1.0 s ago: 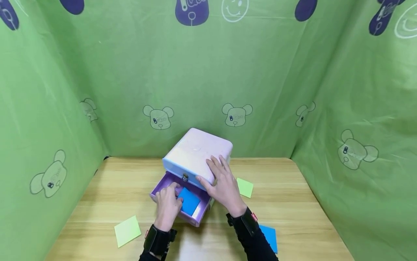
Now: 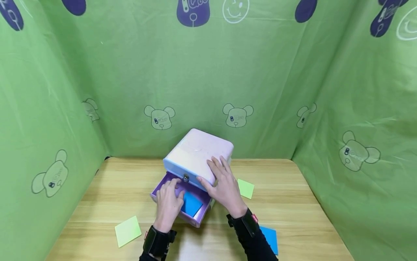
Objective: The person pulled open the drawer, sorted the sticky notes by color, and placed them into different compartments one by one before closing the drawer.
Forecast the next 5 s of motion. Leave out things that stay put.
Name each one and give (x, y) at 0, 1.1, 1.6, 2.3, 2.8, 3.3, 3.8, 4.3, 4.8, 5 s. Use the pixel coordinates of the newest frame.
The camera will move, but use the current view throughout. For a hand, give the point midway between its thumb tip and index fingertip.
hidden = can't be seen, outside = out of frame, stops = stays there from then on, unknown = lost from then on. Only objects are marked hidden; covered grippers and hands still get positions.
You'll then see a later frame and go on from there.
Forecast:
left hand: (193, 186) (192, 170) (195, 169) (199, 168) stops

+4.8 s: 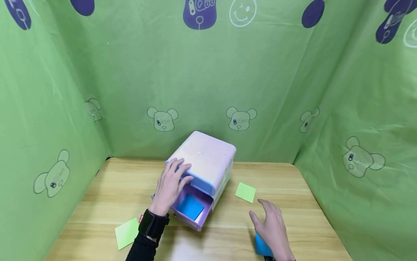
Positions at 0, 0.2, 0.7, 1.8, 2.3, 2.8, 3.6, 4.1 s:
right hand: (264, 204) (266, 208) (269, 216) (269, 230) (271, 233) (272, 237) (275, 234) (277, 231)

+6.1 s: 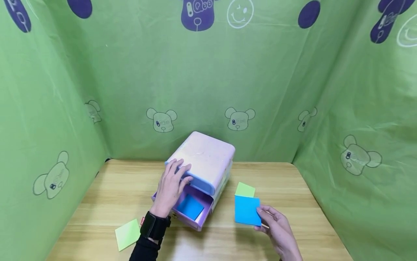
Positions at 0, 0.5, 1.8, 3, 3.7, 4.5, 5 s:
blue sticky note pad: (248, 211) (241, 208) (218, 200) (198, 202) (196, 202) stops
right hand: (265, 207) (260, 202) (238, 199) (218, 205) (214, 205) (210, 204) (209, 204)

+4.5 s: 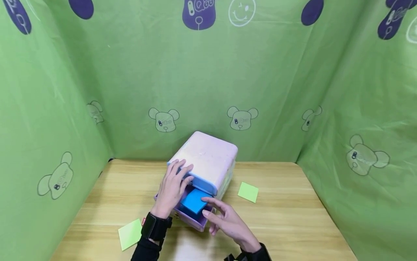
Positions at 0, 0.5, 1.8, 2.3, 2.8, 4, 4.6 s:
blue sticky note pad: (196, 201) (195, 201) (191, 201) (189, 202) (187, 200) stops
right hand: (213, 205) (212, 204) (206, 204) (204, 204) (203, 203) (198, 198) (197, 199)

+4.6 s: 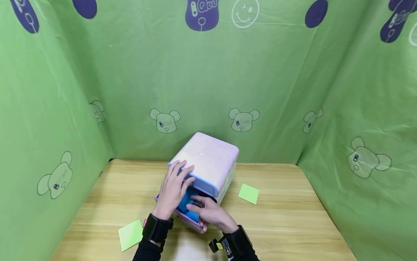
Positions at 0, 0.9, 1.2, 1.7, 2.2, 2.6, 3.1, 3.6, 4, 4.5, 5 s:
purple plastic drawer: (186, 206) (186, 206) (186, 206) (186, 206) (186, 206) (186, 206) (186, 206) (187, 206) (188, 205) (189, 202) (193, 200)
right hand: (198, 201) (200, 198) (200, 198) (201, 200) (196, 211) (191, 220) (188, 227) (189, 222) (189, 221) (189, 215) (194, 210)

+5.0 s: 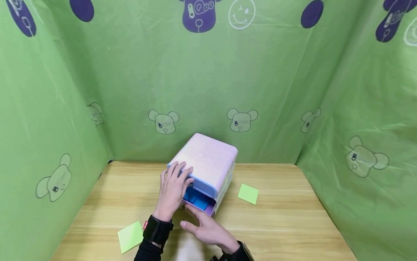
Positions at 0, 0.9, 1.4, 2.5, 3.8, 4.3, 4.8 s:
right hand: (193, 211) (199, 202) (202, 200) (203, 199) (200, 197) (199, 200) (200, 202)

